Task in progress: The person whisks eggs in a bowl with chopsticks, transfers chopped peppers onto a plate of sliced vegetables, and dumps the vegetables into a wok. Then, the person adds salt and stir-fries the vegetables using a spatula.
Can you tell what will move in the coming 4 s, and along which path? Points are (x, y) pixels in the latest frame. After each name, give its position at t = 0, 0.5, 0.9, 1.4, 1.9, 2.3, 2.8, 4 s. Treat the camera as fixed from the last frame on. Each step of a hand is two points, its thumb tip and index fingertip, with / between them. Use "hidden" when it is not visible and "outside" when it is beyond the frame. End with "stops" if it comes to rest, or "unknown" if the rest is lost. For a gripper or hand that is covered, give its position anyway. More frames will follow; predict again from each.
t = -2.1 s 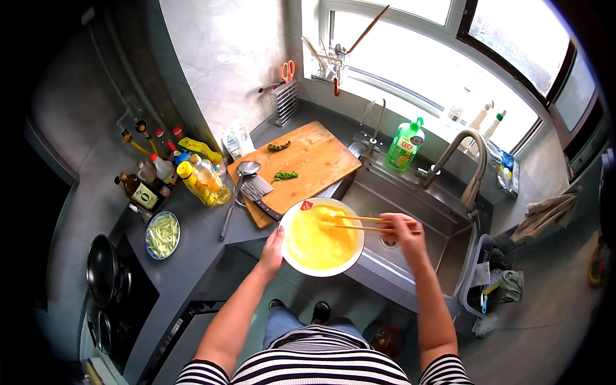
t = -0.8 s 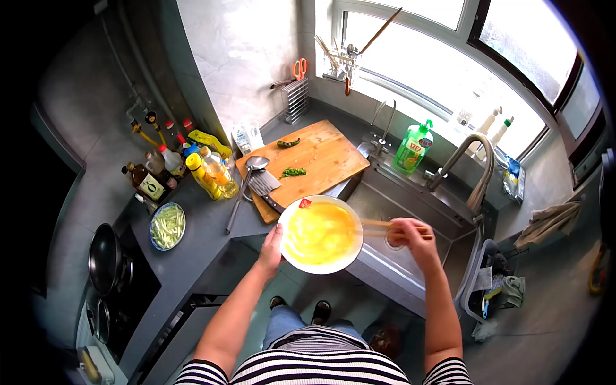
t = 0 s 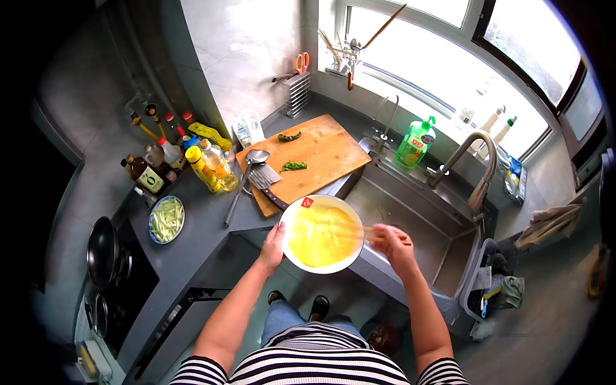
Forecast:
white bowl of beaten eggs: (321, 234) (286, 238) (230, 243) (194, 248) (184, 246) (184, 243) (182, 241) (181, 239)
pair of wooden chopsticks: (368, 234) (331, 239) (268, 224) (212, 239) (201, 223) (201, 228) (203, 216) (205, 224)
left hand: (282, 223)/(293, 222) (245, 234)/(256, 232) (194, 246)/(205, 242) (168, 253)/(177, 251) (159, 249)/(169, 247) (159, 246)/(168, 244) (158, 245)/(168, 244) (155, 241)/(165, 239)
right hand: (384, 233)/(371, 233) (352, 219)/(340, 224) (284, 208)/(276, 214) (223, 219)/(219, 227) (209, 212)/(205, 219) (208, 211)/(204, 218) (214, 204)/(211, 210) (212, 201)/(209, 209)

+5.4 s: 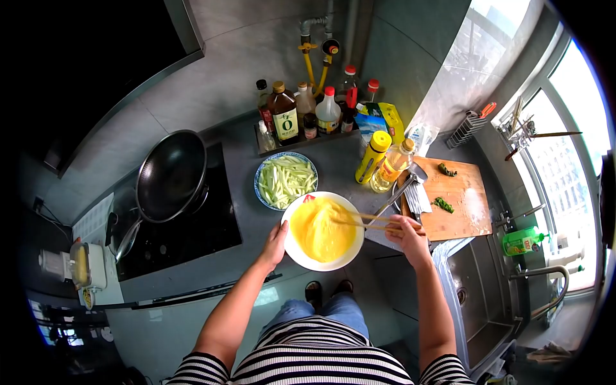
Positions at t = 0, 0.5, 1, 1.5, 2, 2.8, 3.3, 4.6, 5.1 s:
white bowl of beaten eggs: (322, 231) (338, 217) (344, 209) (344, 205) stops
pair of wooden chopsticks: (375, 222) (380, 227) (383, 217) (382, 212) (375, 205) (370, 201) stops
left hand: (286, 222)/(293, 221) (312, 220)/(312, 214) (319, 213)/(319, 208) (324, 211)/(322, 209) (318, 221)/(310, 211) (343, 221)/(342, 210) (353, 224)/(354, 217) (276, 204)/(270, 200) (263, 209)/(261, 202)
right hand: (404, 217)/(392, 218) (404, 226)/(395, 225) (404, 219)/(395, 216) (402, 216)/(394, 214) (398, 203)/(390, 204) (395, 198)/(390, 200) (397, 204)/(392, 206) (301, 196)/(300, 197) (308, 195)/(308, 196)

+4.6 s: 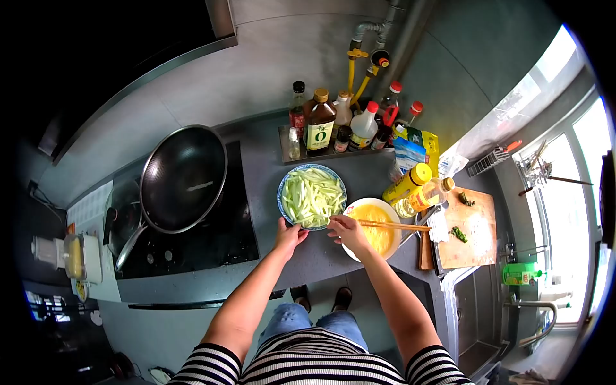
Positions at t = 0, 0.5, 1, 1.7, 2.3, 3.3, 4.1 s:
blue and white patterned plate: (312, 196) (306, 204) (313, 223) (394, 246) (408, 250) (412, 260) (426, 254)
cleaver with black handle: (438, 234) (438, 234) (438, 234) (438, 234) (438, 234) (440, 233) (480, 254)
sliced pale green vegetables: (312, 196) (306, 204) (314, 223) (396, 247) (411, 252) (417, 261) (431, 256)
left hand: (300, 222)/(293, 216) (288, 229)/(285, 219) (279, 246)/(291, 236) (367, 248)/(370, 244) (387, 248)/(385, 242) (397, 264)/(393, 256) (415, 255)/(411, 252)
right hand: (332, 221)/(329, 219) (340, 221)/(337, 220) (349, 243)/(341, 229) (437, 266)/(449, 251) (440, 268)/(450, 256) (437, 267)/(449, 244) (484, 273)/(481, 276)

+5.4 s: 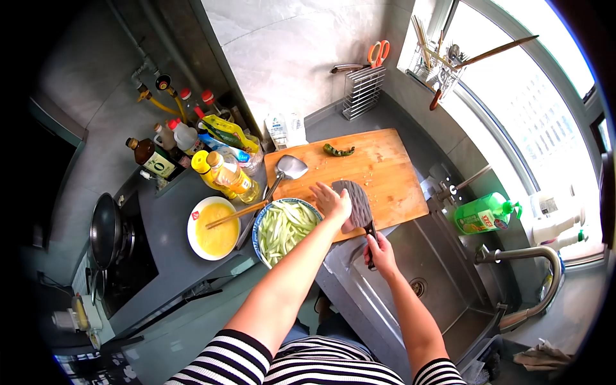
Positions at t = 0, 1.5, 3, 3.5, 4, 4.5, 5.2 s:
blue and white patterned plate: (287, 233) (287, 233) (287, 233) (287, 233) (287, 237) (267, 262) (209, 274)
cleaver with black handle: (357, 209) (355, 217) (350, 204) (347, 200) stops
chopped green peppers: (332, 197) (332, 197) (332, 197) (332, 197) (290, 230) (280, 249) (219, 264)
sliced pale green vegetables: (286, 230) (286, 230) (286, 230) (286, 230) (285, 239) (260, 267) (198, 279)
left hand: (345, 190)/(315, 182) (310, 243)/(300, 216) (280, 243)/(281, 225) (274, 250)/(277, 235) (267, 252)/(266, 248) (236, 265)/(232, 255) (173, 285)/(191, 279)
right hand: (368, 236)/(366, 239) (374, 245)/(370, 248) (364, 227)/(359, 235) (363, 222)/(376, 226) (321, 245)/(318, 228) (311, 264)/(302, 245) (251, 243)/(256, 236)

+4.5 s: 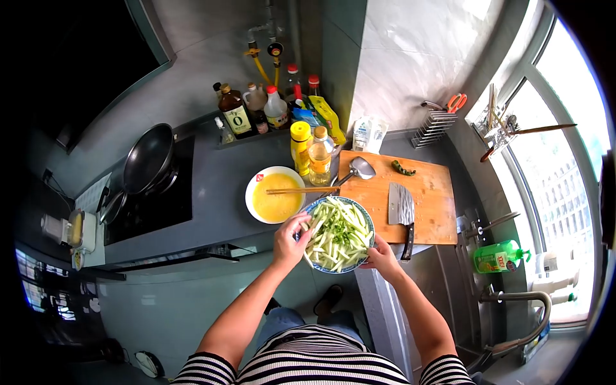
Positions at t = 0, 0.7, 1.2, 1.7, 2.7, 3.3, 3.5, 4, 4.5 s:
blue and white patterned plate: (337, 235) (261, 233) (264, 225) (229, 224) (126, 203) (125, 174) (128, 173) (124, 175) (120, 177)
long metal spatula: (342, 181) (342, 181) (345, 196) (355, 195) (167, 165) (142, 168) (146, 165) (134, 170) (142, 157)
chopped green peppers: (341, 231) (263, 228) (266, 219) (227, 216) (120, 193) (121, 166) (126, 161) hidden hidden
sliced pale green vegetables: (338, 235) (256, 233) (258, 223) (213, 226) (99, 203) (97, 170) (103, 165) (100, 165) (103, 157)
left hand: (308, 229)/(308, 219) (221, 231)/(237, 233) (225, 225)/(241, 225) (194, 229)/(214, 228) (108, 220)/(119, 213) (108, 182)/(118, 182) (112, 175)/(121, 178) (109, 172)/(118, 177) (105, 178)/(111, 181)
right hand: (368, 249)/(364, 233) (314, 219)/(317, 214) (324, 207)/(325, 209) (317, 239)/(319, 238) (159, 181)/(155, 166) (135, 168)/(134, 162) (139, 169)/(140, 161) (134, 172)/(127, 164) (147, 166)/(136, 156)

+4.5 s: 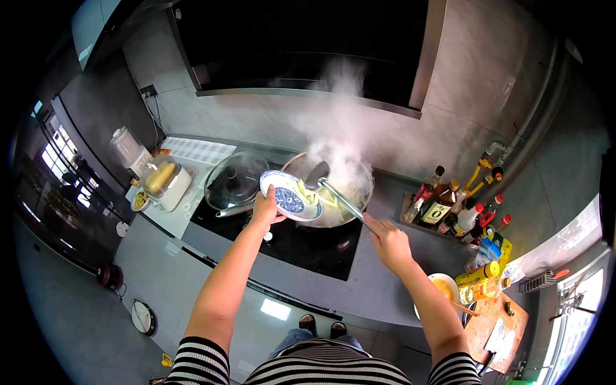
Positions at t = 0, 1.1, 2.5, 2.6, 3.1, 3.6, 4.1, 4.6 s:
blue and white patterned plate: (291, 196) (291, 224) (305, 204) (311, 207) (303, 212) (306, 232) (457, 313) (489, 350)
long metal spatula: (345, 201) (353, 214) (345, 234) (340, 227) (351, 221) (360, 231) (341, 214) (341, 214)
left hand: (273, 187)/(274, 193) (274, 230)/(273, 221) (291, 207)/(289, 202) (297, 209)/(295, 203) (289, 216)/(288, 210) (285, 241)/(286, 231) (424, 297)/(424, 292) (467, 340)/(470, 332)
right hand: (372, 235)/(365, 215) (378, 246)/(374, 227) (378, 267)/(375, 250) (363, 259)/(363, 242) (366, 250)/(367, 232) (360, 241)/(365, 226) (453, 332)/(452, 325) (473, 362)/(475, 358)

